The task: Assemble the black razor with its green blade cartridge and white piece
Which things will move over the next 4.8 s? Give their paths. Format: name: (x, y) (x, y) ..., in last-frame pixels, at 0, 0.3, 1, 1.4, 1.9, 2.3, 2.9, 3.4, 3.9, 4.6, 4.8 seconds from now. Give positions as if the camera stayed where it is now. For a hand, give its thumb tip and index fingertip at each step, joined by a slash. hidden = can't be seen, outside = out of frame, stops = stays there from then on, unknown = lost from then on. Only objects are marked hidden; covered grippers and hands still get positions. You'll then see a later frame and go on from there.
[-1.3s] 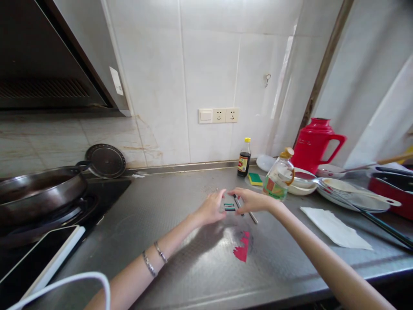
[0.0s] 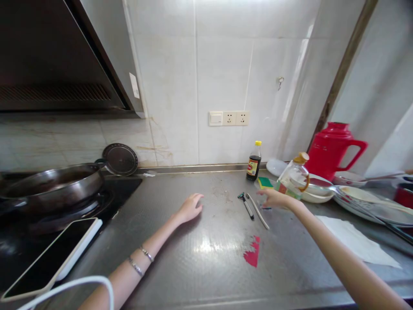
black and silver razor handle: (248, 208) (248, 208) (248, 208) (248, 208) (248, 208) (248, 208) (248, 208) (248, 209) (235, 198) (213, 202) (210, 203)
dark green razor head: (241, 195) (241, 195) (241, 195) (241, 195) (241, 195) (241, 195) (241, 195) (241, 195) (234, 187) (212, 186) (212, 188)
left hand: (201, 205)/(205, 198) (188, 202)/(191, 195) (189, 207)/(190, 200) (189, 207)/(190, 200) (189, 206)/(190, 199) (189, 206)/(190, 199) (189, 206)/(190, 199) (189, 206)/(190, 199) (192, 202)/(194, 199) (218, 215)/(211, 217) (213, 210)/(209, 214)
right hand: (264, 206)/(256, 195) (240, 195)/(234, 191) (218, 203)/(215, 199) (218, 203)/(216, 199) (218, 202)/(216, 198) (219, 202)/(215, 198) (242, 196)/(245, 199) (246, 202)/(248, 205) (234, 193)/(238, 202) (213, 197)/(217, 203) (212, 195)/(216, 202)

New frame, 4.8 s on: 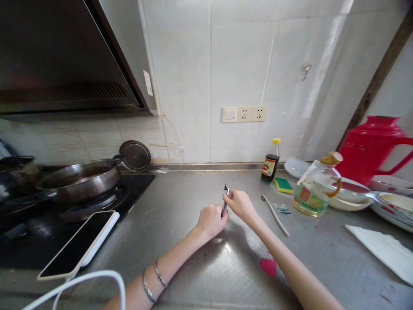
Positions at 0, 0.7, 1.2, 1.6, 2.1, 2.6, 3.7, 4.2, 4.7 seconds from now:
black and silver razor handle: (225, 204) (204, 199) (203, 201) (204, 196) (205, 202) stops
white toothbrush: (276, 215) (276, 215) (276, 215) (276, 215) (277, 217) (245, 207) (216, 203) stops
dark green razor head: (226, 188) (202, 191) stops
left hand: (226, 211)/(222, 215) (206, 205)/(203, 209) (207, 207)/(202, 210) (206, 198)/(203, 207) (205, 199)/(204, 208) (236, 215)/(229, 218) (216, 207)/(215, 206) (217, 205)/(214, 204) (198, 196)/(196, 204)
right hand: (225, 195)/(230, 203) (246, 192)/(249, 202) (259, 194)/(260, 199) (275, 208)/(280, 210) (271, 207)/(272, 208) (242, 194)/(245, 197) (244, 197)/(249, 205) (272, 204)/(267, 204) (290, 216)/(277, 205)

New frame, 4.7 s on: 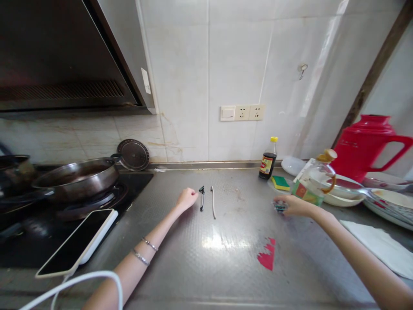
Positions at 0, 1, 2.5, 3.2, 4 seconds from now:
black and silver razor handle: (203, 201) (203, 201) (206, 196) (205, 196) (215, 190)
green blade cartridge in clear case: (279, 207) (226, 197) stops
dark green razor head: (201, 189) (201, 189) (201, 188) (201, 189) (211, 178)
left hand: (196, 194)/(194, 201) (197, 194)/(196, 201) (205, 204)/(200, 204) (202, 204)/(199, 207) (211, 198)/(213, 206)
right hand: (287, 212)/(274, 202) (230, 202)/(222, 188) (227, 201)/(223, 189) (228, 196)/(223, 185) (211, 187)/(209, 191)

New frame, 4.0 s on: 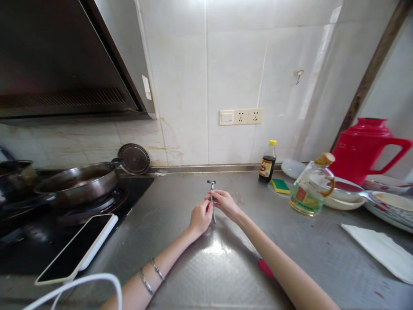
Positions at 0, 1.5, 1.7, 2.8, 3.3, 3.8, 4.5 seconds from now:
black and silver razor handle: (212, 196) (215, 209) (216, 208) (225, 200) (218, 199) (214, 203) (208, 196)
dark green razor head: (211, 182) (211, 195) (211, 195) (199, 202) hidden hidden hidden
left hand: (211, 202)/(213, 210) (208, 188)/(219, 190) (208, 188)/(220, 190) (201, 186)/(205, 188) (212, 202)/(214, 199) (221, 201)/(221, 201) (214, 195)/(213, 198)
right hand: (211, 191)/(209, 195) (212, 194)/(212, 207) (212, 194)/(213, 207) (224, 188)/(219, 194) (216, 193)/(215, 191) (215, 195)/(213, 196) (214, 205)/(215, 202)

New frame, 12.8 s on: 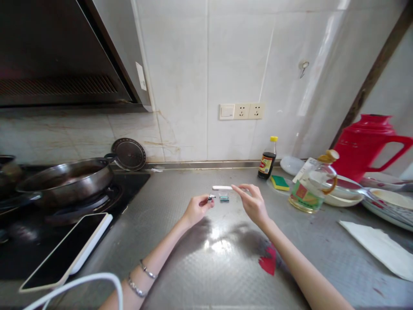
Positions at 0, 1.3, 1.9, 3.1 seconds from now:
black and silver razor handle: (208, 199) (207, 198) (208, 201) (210, 208)

